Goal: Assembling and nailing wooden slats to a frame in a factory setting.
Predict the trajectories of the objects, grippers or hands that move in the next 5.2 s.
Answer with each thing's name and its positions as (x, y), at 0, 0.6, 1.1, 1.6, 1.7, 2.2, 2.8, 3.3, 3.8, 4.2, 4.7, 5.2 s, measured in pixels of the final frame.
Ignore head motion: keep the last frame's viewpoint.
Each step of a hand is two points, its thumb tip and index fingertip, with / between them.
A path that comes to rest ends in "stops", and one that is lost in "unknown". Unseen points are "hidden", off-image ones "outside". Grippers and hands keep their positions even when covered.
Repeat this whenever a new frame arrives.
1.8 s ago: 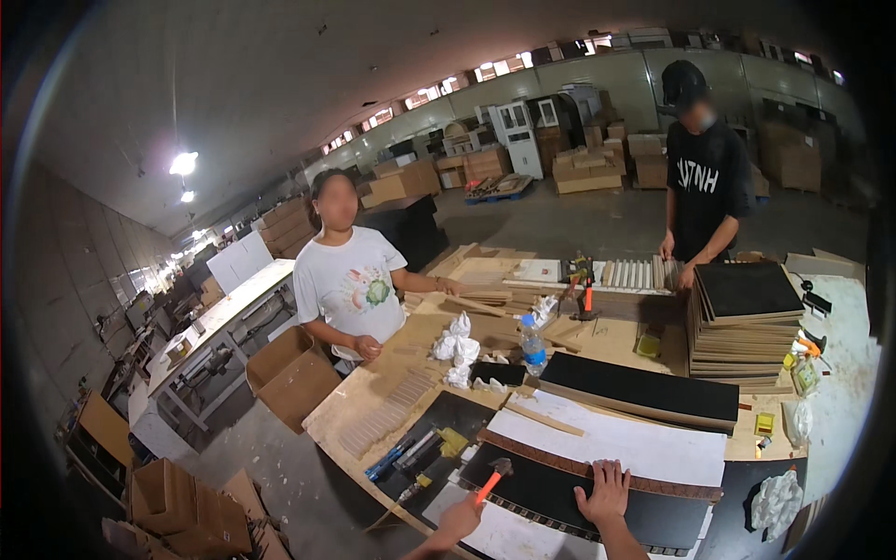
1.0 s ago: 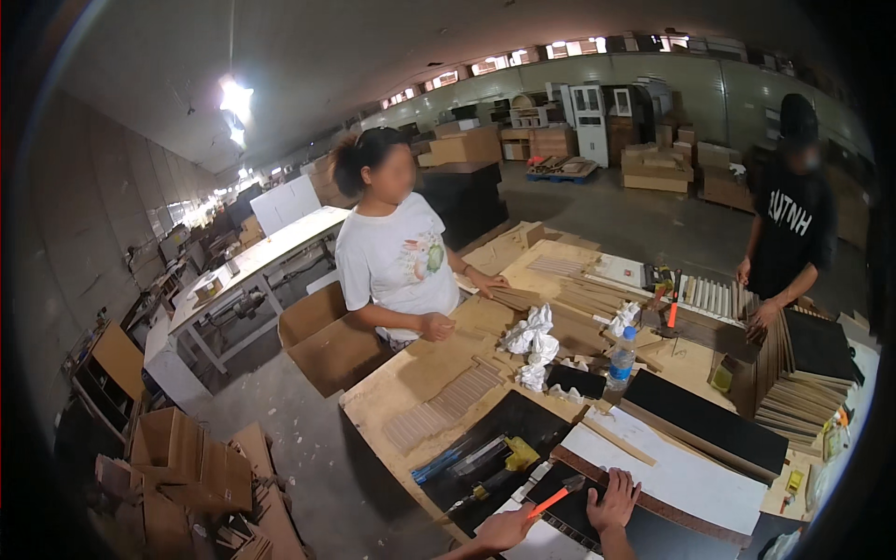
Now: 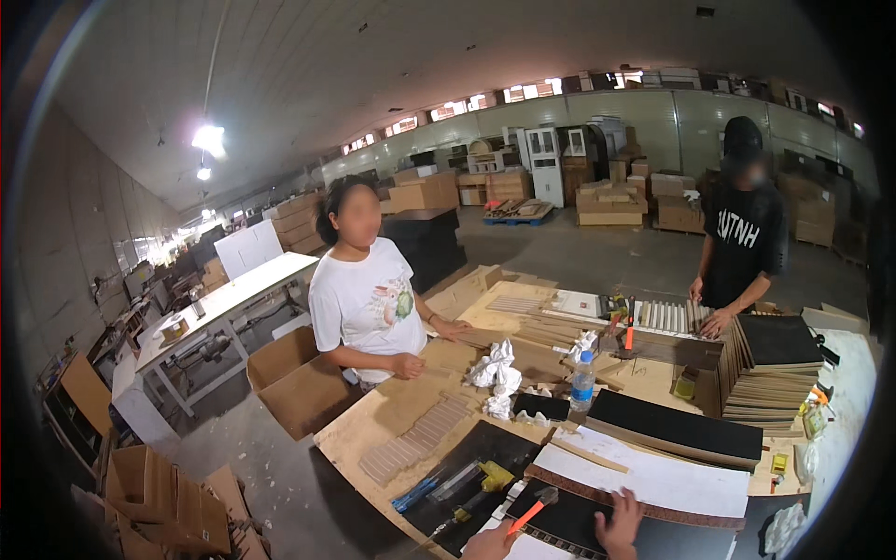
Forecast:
orange-handled claw hammer: (525, 518) (557, 526) (548, 523) (532, 523) (541, 526) (593, 537) (641, 553) (697, 480) stops
left hand: (520, 532)/(518, 523) (551, 538)/(542, 537) (540, 538)/(534, 533) (524, 539)/(515, 532) (534, 540)/(524, 531) (584, 551)/(576, 542) outside/(622, 556) (689, 474)/(685, 466) (609, 514)/(602, 489) (595, 521)/(584, 494) (623, 515)/(613, 489) (614, 520)/(605, 493)
right hand: (599, 517)/(617, 495) (637, 521)/(659, 501) (643, 519)/(663, 500) (643, 522)/(663, 502) (643, 520)/(662, 499) outside/(721, 553) outside/(714, 554) (688, 559)/(708, 546) outside/(705, 554) outside outside/(705, 556) outside

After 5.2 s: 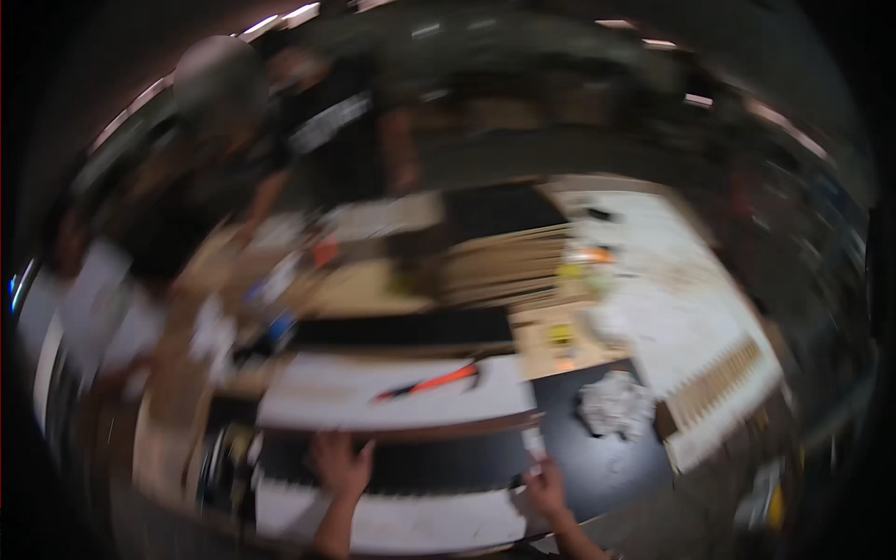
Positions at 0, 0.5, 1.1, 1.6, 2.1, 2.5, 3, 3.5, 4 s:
left hand: (372, 450)/(342, 427) (306, 462)/(278, 441) (285, 444)/(273, 433) (325, 436)/(315, 413) (324, 434)/(313, 412) (343, 482)/(335, 443) (348, 485)/(351, 459) (373, 493)/(389, 446) (364, 488)/(389, 448)
right hand: (524, 478)/(532, 456) (559, 450)/(565, 439) (564, 450)/(577, 432) (363, 501)/(349, 467) (361, 497)/(348, 468) (367, 501)/(366, 471) (392, 513)/(402, 492) (366, 516)/(393, 496) (368, 517)/(392, 495)

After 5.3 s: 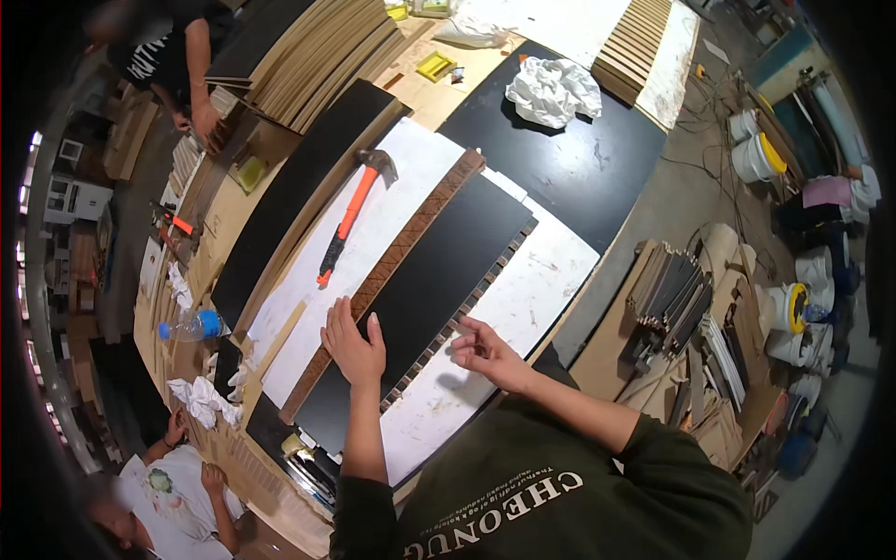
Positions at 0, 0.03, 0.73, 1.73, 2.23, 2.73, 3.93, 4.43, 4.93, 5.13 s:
right hand: (453, 362)/(454, 322) (455, 359)/(456, 319) (461, 341)/(463, 304) (484, 302)/(495, 268) (499, 274)/(505, 247) (525, 254)/(527, 223) (334, 384)/(306, 359) (342, 407)/(309, 379) (323, 450)/(333, 436) (331, 477)/(341, 458)

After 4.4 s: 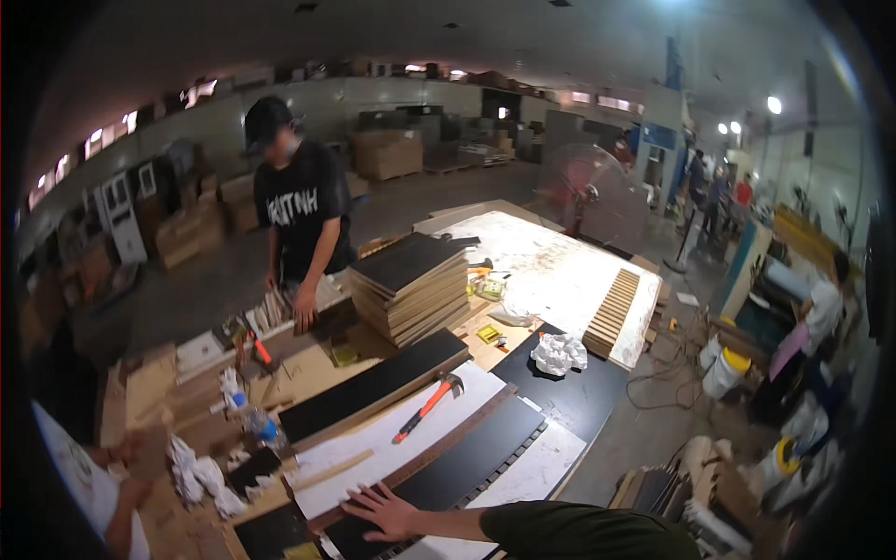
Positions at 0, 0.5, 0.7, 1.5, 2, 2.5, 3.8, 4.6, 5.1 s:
yellow pneumatic nail gun: (302, 552) (313, 557) (317, 559) (371, 539) (393, 532) outside (303, 554) (298, 553) (308, 547)
left hand: outside outside outside outside outside outside outside (312, 559)/outside (321, 553)/(317, 557)
right hand: (364, 541)/(342, 510) (347, 559)/(352, 557) outside (388, 538)/(399, 549) (407, 535)/(417, 545) outside (383, 518)/(371, 484) stops

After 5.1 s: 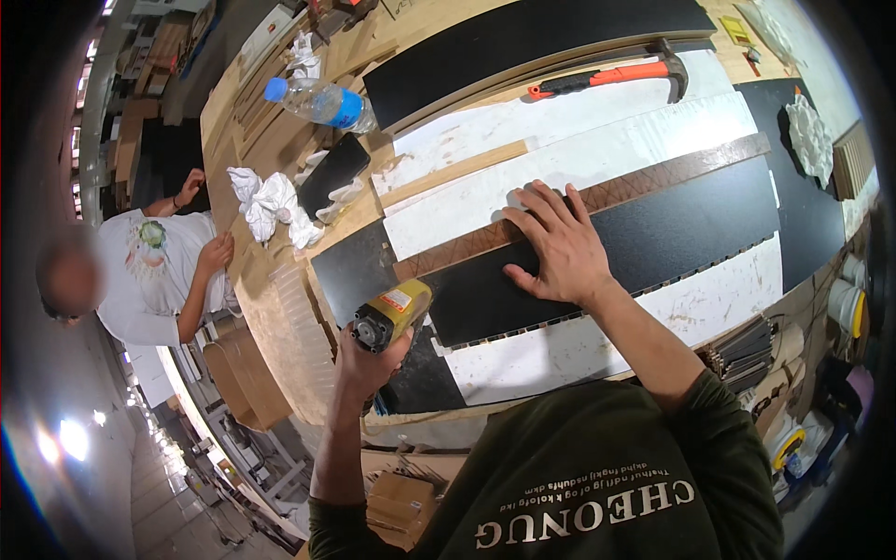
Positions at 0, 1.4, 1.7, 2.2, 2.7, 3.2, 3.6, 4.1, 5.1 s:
yellow pneumatic nail gun: (391, 318) (426, 303) (424, 300) (444, 298) (453, 294) (470, 286) (495, 278) (495, 282) (537, 268)
left hand: (407, 330)/(402, 331) (446, 319)/(437, 318) (445, 313)/(440, 312) (463, 313)/(456, 315) (476, 309)/(463, 308) (492, 301)/(479, 296) (512, 300)/(499, 298) (519, 296)/(502, 303) (562, 290)/(533, 291)
right hand: (516, 266)/(514, 212) (729, 189)/(758, 160) (761, 199)/(766, 175) (761, 201)/(765, 176) (759, 201)/(764, 176) (759, 204)/(764, 174) (758, 204)/(760, 169) stops

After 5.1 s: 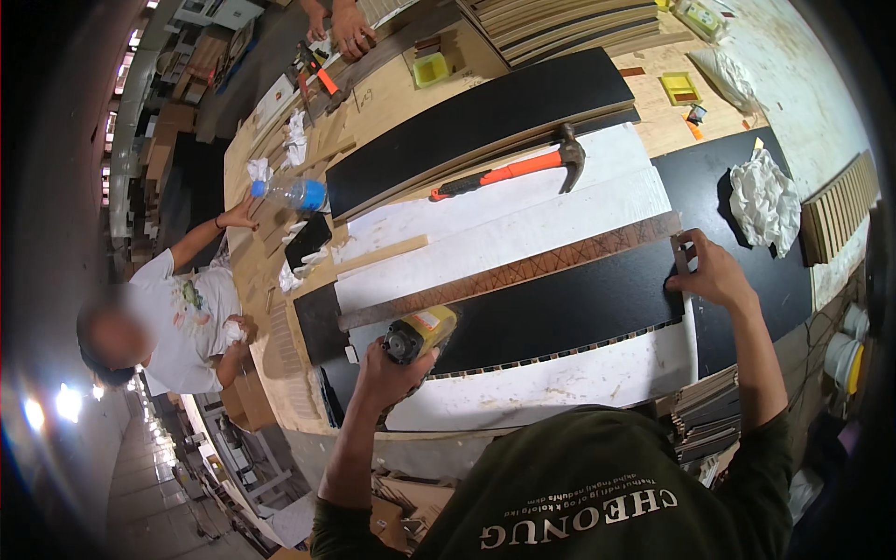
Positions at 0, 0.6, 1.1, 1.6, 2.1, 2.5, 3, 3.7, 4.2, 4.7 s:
yellow pneumatic nail gun: (420, 335) (428, 333) (434, 331) (449, 324) (467, 317) (464, 317) (480, 312) (500, 304) (511, 299) (524, 289)
left hand: (432, 354)/(420, 351) (439, 351)/(428, 343) (444, 351)/(429, 344) (462, 346)/(438, 336) (483, 341)/(462, 329) (480, 339)/(460, 327) (494, 338)/(472, 323) (516, 332)/(491, 313) (521, 327)/(498, 303) (537, 317)/(515, 296)

